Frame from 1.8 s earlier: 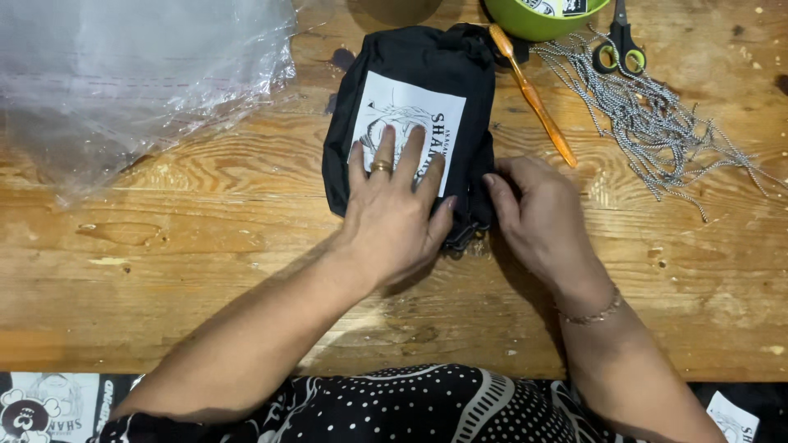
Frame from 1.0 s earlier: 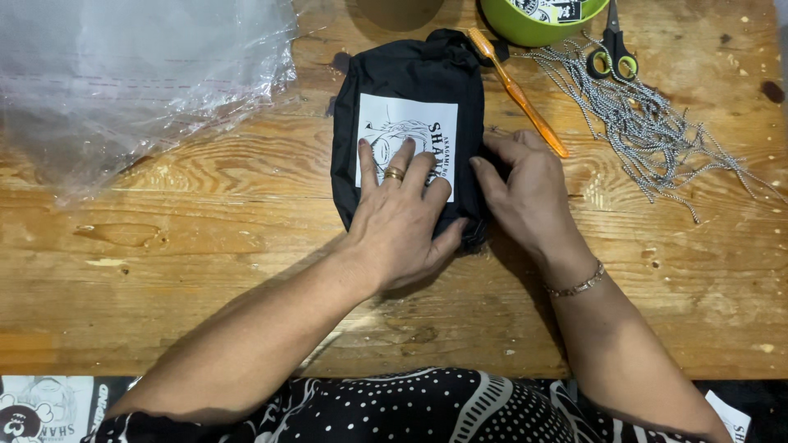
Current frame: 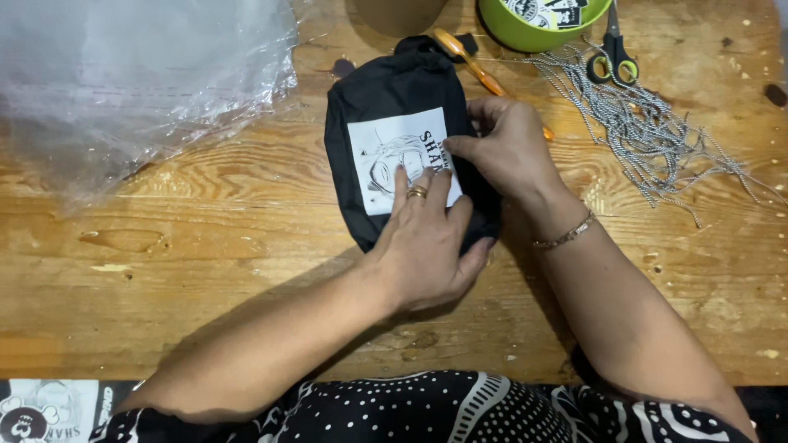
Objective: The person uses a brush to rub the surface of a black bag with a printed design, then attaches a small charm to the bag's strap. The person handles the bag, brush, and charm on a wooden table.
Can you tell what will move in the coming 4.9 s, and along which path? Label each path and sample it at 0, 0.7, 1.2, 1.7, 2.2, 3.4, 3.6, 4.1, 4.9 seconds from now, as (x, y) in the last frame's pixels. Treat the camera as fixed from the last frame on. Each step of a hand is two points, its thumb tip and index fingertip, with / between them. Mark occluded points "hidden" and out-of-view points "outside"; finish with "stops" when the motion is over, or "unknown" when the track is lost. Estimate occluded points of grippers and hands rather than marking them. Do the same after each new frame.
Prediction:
black pouch with white printed patch: (406, 158) (434, 203) (421, 234) (424, 239) (421, 242) (393, 220) (393, 216) (407, 213) (404, 211)
orange toothbrush: (488, 81) (488, 81) (488, 81) (488, 81) (433, 118) (545, 102) stops
left hand: (489, 244)/(465, 203) (452, 205)/(448, 161) (469, 223)/(456, 160) (454, 202)/(430, 141) (453, 196)/(423, 163) (396, 138)/(371, 139) (399, 134)/(367, 139) (391, 147)/(363, 144) (404, 157)/(394, 134)
right hand: (439, 144)/(446, 117) (454, 155)/(441, 138) (454, 183)/(425, 143) (444, 156)/(425, 148) (463, 121)/(462, 113) (448, 185)/(460, 130) (453, 186)/(461, 161) (466, 152)/(470, 136) (424, 165)/(422, 162)

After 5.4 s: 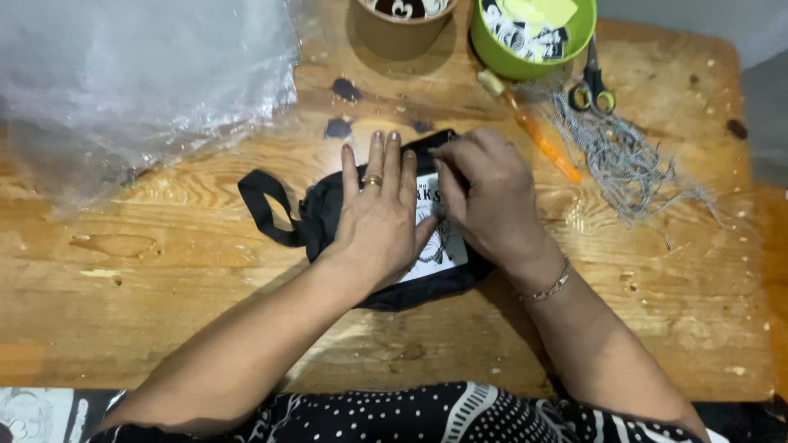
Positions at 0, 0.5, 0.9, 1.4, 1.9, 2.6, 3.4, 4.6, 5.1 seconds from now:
black pouch with white printed patch: (404, 224) (407, 211) (410, 206) (413, 207) (414, 199) (412, 199) (415, 207) (400, 220) (396, 219)
silver ball chain: hidden hidden hidden hidden hidden (481, 151) (485, 128) (457, 146) (466, 139)
left hand: (436, 218)/(411, 154) (435, 204)/(414, 141) (436, 201)/(418, 138) (484, 138)/(470, 122) (464, 127)/(461, 124) (485, 146)/(477, 164) (466, 158)/(465, 127) (432, 128)/(427, 145) (439, 141)/(442, 136)
right hand: (439, 164)/(437, 156) (436, 180)/(441, 178) (439, 175)/(438, 174) (560, 127)/(563, 119) (569, 120)/(571, 118) (481, 156)/(488, 133) (511, 146)/(508, 146) (466, 151)/(464, 146) (471, 150)/(473, 149)

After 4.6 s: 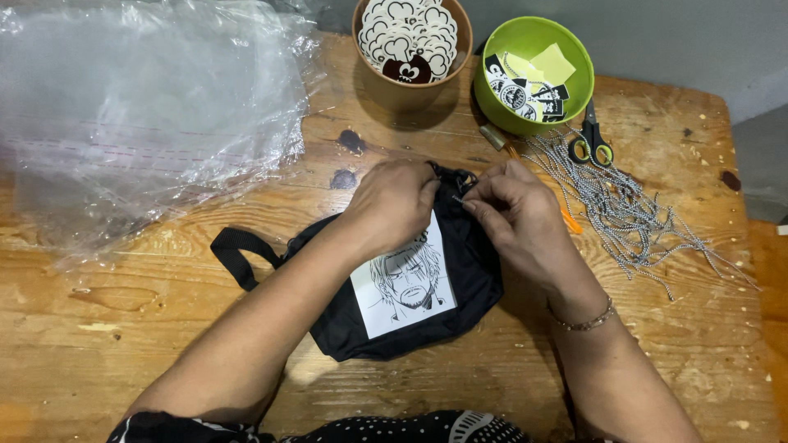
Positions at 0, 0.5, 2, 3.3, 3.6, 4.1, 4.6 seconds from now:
black pouch with white printed patch: (401, 271) (399, 272) (430, 283) stops
silver ball chain: (459, 199) (468, 194) (463, 188) (499, 290) stops
skull and crossbones charm tag: (408, 70) (408, 70) (408, 70) (408, 70) (419, 64) (418, 62) (431, 67)
left hand: (435, 183)/(429, 196) (442, 199)/(445, 192) (421, 202)/(420, 199) (383, 73)/(378, 68) (396, 51)/(399, 21) (391, 50)/(402, 28) (445, 58)/(449, 47)
right hand: (468, 206)/(466, 201) (473, 207)/(475, 205) (470, 197)/(472, 192) (467, 137)/(460, 133) (426, 65)/(437, 34) (435, 47)/(440, 43) (457, 48)/(462, 51)

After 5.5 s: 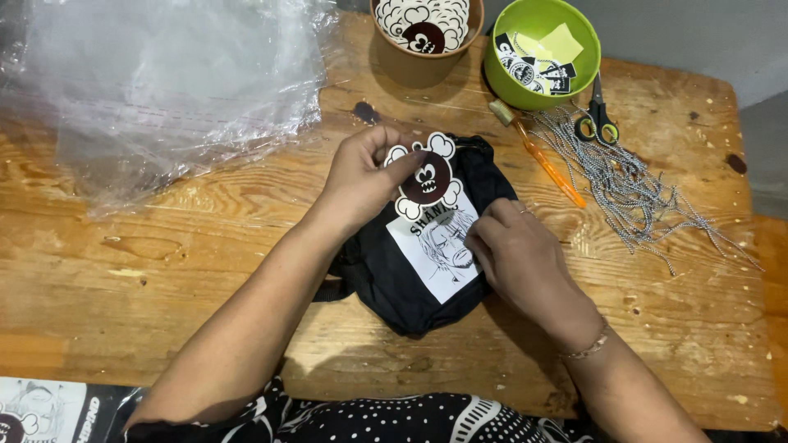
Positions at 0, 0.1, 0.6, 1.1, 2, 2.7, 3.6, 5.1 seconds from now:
silver ball chain: (468, 239) (475, 229) (442, 179) (438, 167) (435, 168) (437, 162) (438, 182) (446, 160)
skull and crossbones charm tag: (425, 177) (425, 175) (431, 193) (432, 186) (426, 185) (429, 188) (434, 217) (435, 199)
left hand: (421, 156)/(420, 145) (419, 154)/(418, 145) (427, 173)/(432, 159) (425, 182)/(429, 162) (427, 185)/(437, 162) (430, 182)/(443, 159) (432, 186)/(437, 185) (416, 167)/(418, 169)
right hand: (469, 240)/(477, 239) (477, 229)/(484, 229) (452, 182)/(446, 181) (444, 170)/(446, 170) (440, 173)/(446, 175) (440, 168)/(447, 154) (439, 191)/(442, 175) (459, 165)/(460, 172)

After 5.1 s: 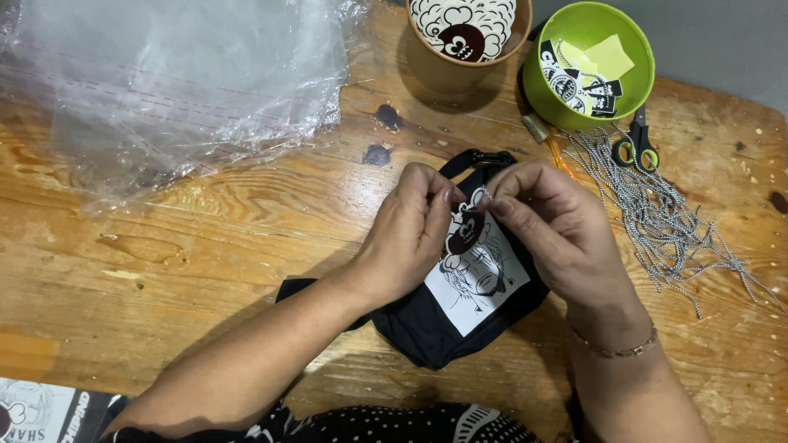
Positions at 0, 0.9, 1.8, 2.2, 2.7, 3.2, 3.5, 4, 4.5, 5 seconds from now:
black pouch with white printed patch: (459, 271) (455, 268) (432, 278) (429, 277) (430, 274) (429, 270) (426, 264) (427, 262) (433, 265) (445, 276)
silver ball chain: (485, 197) (493, 244) (444, 233) (447, 233) (451, 235) (454, 219) (451, 219) (446, 221) (469, 221) (478, 187)
skull and crossbones charm tag: (464, 230) (505, 284) (487, 284) (488, 286) (489, 282) (487, 275) (487, 272) (483, 271) (481, 263) (484, 244)
left hand: (446, 193)/(447, 193) (455, 200)/(439, 180) (444, 215)/(436, 201) (448, 201)/(435, 198) (452, 203)/(441, 190) (457, 182)/(447, 180) (429, 188)/(443, 183) (443, 184)/(450, 174) (459, 173)/(464, 161) (471, 176)/(475, 173)
right hand: (498, 201)/(497, 206) (496, 249)/(521, 268) (454, 242)/(461, 243) (451, 240)/(453, 240) (452, 242)/(453, 243) (452, 226)/(456, 226) (454, 225)/(453, 226) (452, 225)/(451, 224) (468, 214)/(460, 214) (474, 191)/(474, 180)

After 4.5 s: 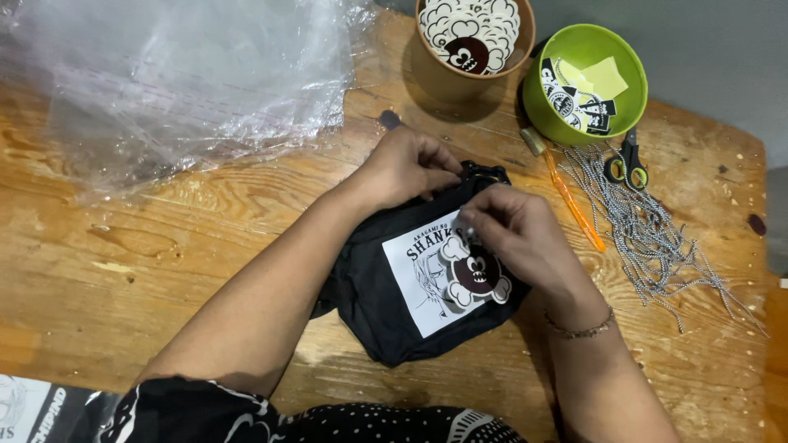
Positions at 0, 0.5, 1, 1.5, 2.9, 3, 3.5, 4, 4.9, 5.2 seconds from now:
black pouch with white printed patch: (427, 271) (439, 282) (440, 283) (441, 283) (436, 291) (435, 291) (434, 291) (431, 291) (440, 299) (441, 309)
silver ball chain: (465, 229) (475, 196) (481, 194) (480, 189) (496, 201) (496, 201) (492, 201) (472, 202) (492, 202) (493, 202)
skull and crossbones charm tag: (475, 271) (479, 252) (482, 252) (483, 254) (488, 265) (488, 265) (486, 265) (477, 255) (486, 255) (491, 255)
left hand: (456, 181)/(463, 170) (468, 185)/(473, 182) (468, 186)/(473, 184) (470, 197)/(475, 188) (469, 190)/(470, 188) (468, 189)/(470, 187) (466, 190)/(467, 187) (463, 168)/(463, 176) (488, 202)/(488, 198) (490, 197)/(490, 195)
right hand: (464, 221)/(457, 221) (471, 199)/(472, 189) (477, 197)/(477, 191) (480, 195)/(480, 192) (481, 194)/(478, 189) (479, 193)/(478, 187) (470, 196)/(474, 190) (486, 190)/(475, 180) (492, 177)/(503, 162) (498, 175)/(509, 165)

